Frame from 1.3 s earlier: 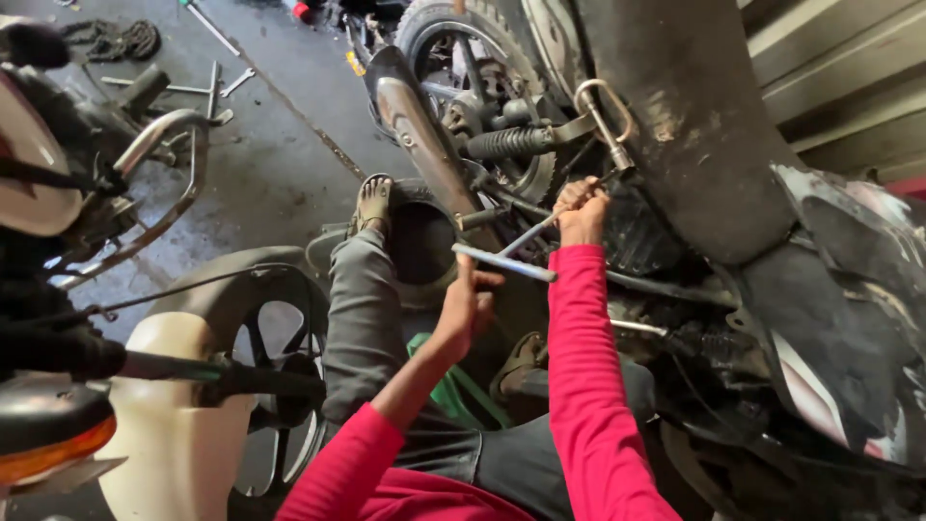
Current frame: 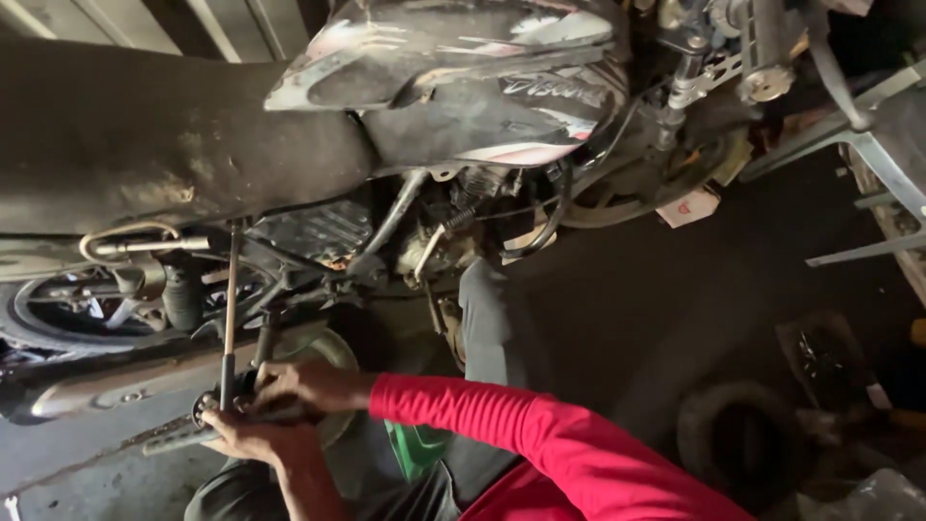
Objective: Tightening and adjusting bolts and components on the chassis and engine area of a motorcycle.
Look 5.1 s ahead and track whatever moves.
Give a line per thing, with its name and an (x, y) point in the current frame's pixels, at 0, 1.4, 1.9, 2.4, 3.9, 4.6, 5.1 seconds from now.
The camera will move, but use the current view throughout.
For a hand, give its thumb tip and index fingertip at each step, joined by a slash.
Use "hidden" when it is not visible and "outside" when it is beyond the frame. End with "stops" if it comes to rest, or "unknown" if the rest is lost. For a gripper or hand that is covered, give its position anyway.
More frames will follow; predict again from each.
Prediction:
metal T-handle socket wrench: (229, 344) hidden hidden hidden (337, 322) (352, 308) (333, 307)
right hand: (282, 413)/(251, 412) (587, 380)/(586, 375) (639, 414)/(631, 411) (642, 419)/(636, 413) (338, 323)/(327, 328) (352, 319)/(339, 328) (334, 313)/(325, 320)

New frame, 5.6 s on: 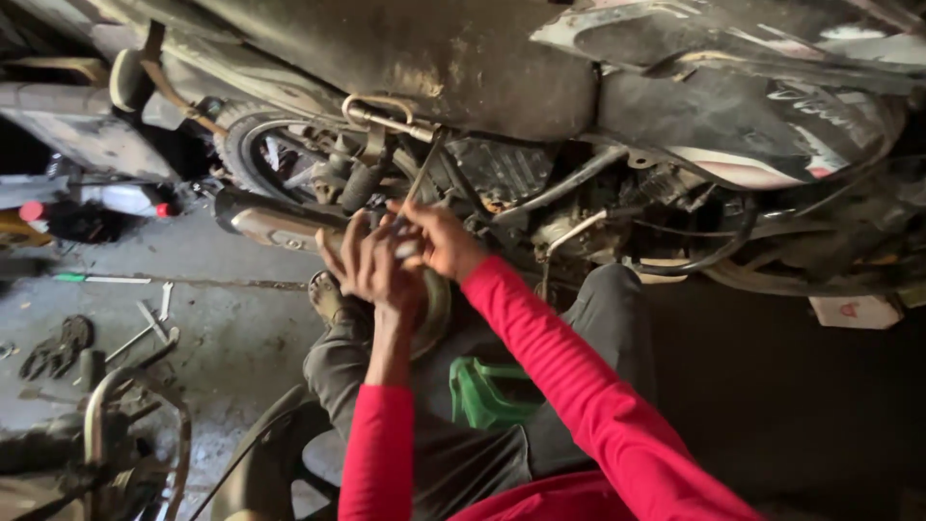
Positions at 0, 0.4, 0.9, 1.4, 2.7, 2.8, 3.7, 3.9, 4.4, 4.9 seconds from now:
metal T-handle socket wrench: (409, 200) (407, 208) (404, 208) (392, 217) (401, 245) (401, 247) (400, 251) (394, 265) (410, 252) (424, 256)
left hand: (419, 239)/(396, 233) (355, 244)/(332, 214) (369, 248)/(349, 232) (423, 304)/(391, 251) (358, 296)/(327, 305) (359, 292)/(329, 293) (404, 322)/(408, 308) (394, 365)/(353, 337) (393, 309)/(384, 297) (391, 345)/(378, 347)
right hand: (409, 205)/(391, 210) (408, 198)/(399, 203) (406, 196)/(401, 202) (410, 195)/(400, 201) (417, 196)/(413, 210) (415, 197)/(411, 210) (415, 198)/(418, 202) (419, 190)/(422, 196) (422, 187)/(425, 193) (426, 181)/(431, 189)

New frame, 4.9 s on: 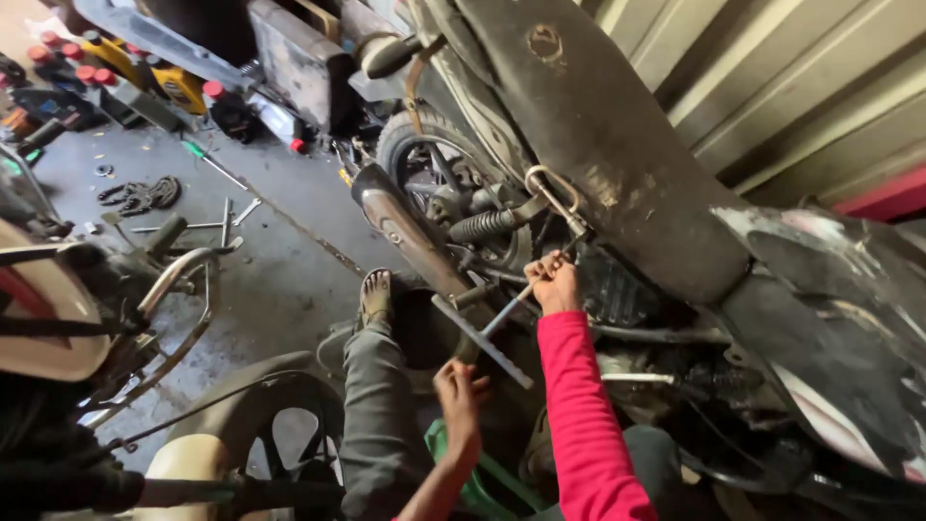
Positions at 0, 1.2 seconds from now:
left hand: (467, 362)/(449, 354) (488, 348)/(474, 325)

